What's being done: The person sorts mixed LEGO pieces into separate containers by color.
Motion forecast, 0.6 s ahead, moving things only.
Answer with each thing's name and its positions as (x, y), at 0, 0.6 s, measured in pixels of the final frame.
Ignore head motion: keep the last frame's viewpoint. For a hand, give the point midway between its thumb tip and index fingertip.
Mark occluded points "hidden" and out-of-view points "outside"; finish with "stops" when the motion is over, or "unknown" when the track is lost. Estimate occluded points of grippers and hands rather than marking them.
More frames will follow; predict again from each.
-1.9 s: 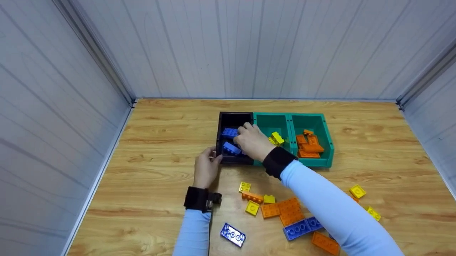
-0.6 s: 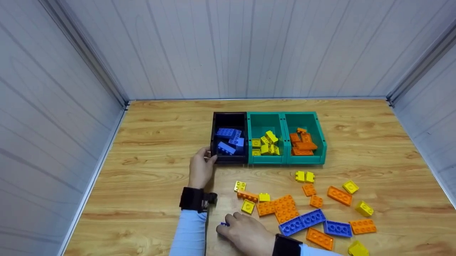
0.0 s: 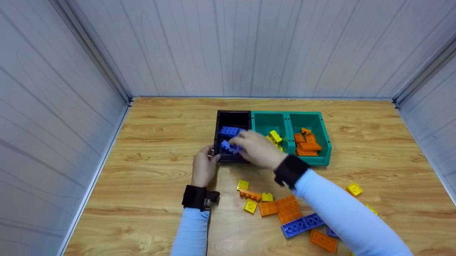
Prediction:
blue 2x4 brick: (230, 147) (229, 132)
right hand: (231, 149) (227, 130)

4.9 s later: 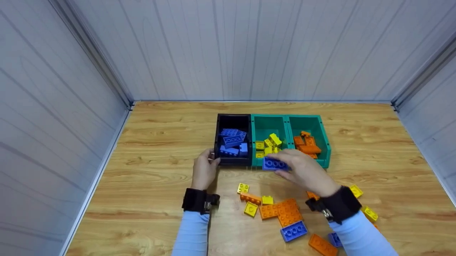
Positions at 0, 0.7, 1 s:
blue 2x4 brick: (275, 164) (241, 132) (236, 131)
right hand: (268, 163) (237, 132) (232, 130)

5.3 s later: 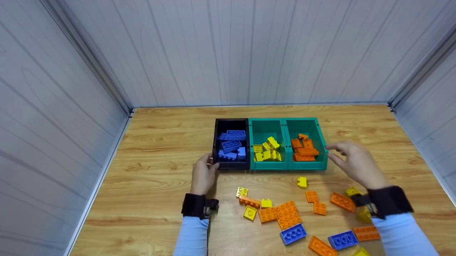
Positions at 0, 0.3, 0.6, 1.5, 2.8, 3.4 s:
yellow 2x2 brick: (352, 192) (352, 192) (353, 192) (352, 191) (275, 142) (258, 147)
right hand: (324, 152) (346, 170) (346, 191) (343, 191) (268, 143) (258, 144)

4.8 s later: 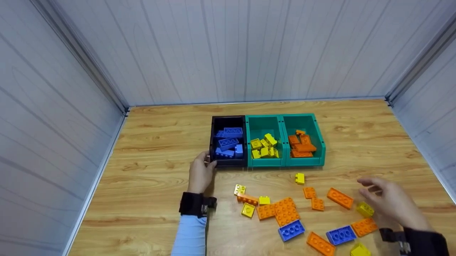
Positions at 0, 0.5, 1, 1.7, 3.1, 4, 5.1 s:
yellow 2x2 brick: (365, 210) (364, 211) (364, 210) (364, 210) (288, 154) (265, 153) (265, 153)
right hand: (354, 184) (359, 205) (360, 206) (359, 205) (283, 153) (263, 145) (323, 179)

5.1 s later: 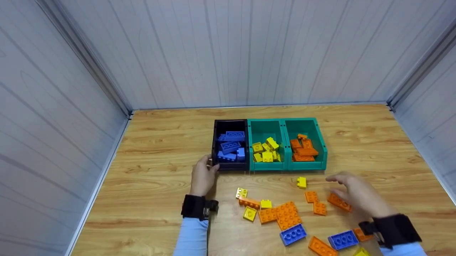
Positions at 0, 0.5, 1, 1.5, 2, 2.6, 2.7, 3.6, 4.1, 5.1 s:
orange 2x4 brick: (339, 202) (339, 201) (339, 201) (338, 200) (328, 163) (301, 141) (301, 141) (304, 143) stops
right hand: (325, 183) (332, 203) (332, 202) (332, 200) (322, 164) (298, 142) (297, 141) (340, 157) (356, 216) (355, 229)

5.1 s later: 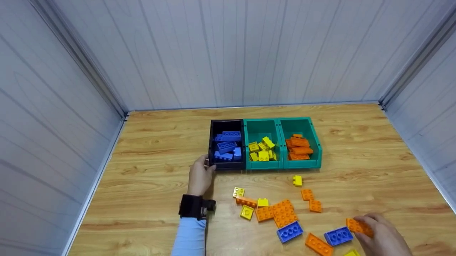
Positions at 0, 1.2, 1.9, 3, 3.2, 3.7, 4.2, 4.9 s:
orange 2x4 brick: (359, 227) (322, 154) (300, 142) stops
orange 2x4 brick: (282, 207) (282, 207) (282, 207) (282, 207) (282, 207) (278, 209) (280, 209) (304, 163)
right hand: (350, 225) (316, 155) (300, 138) (303, 203) (293, 204) (273, 208) (276, 207) (299, 164)

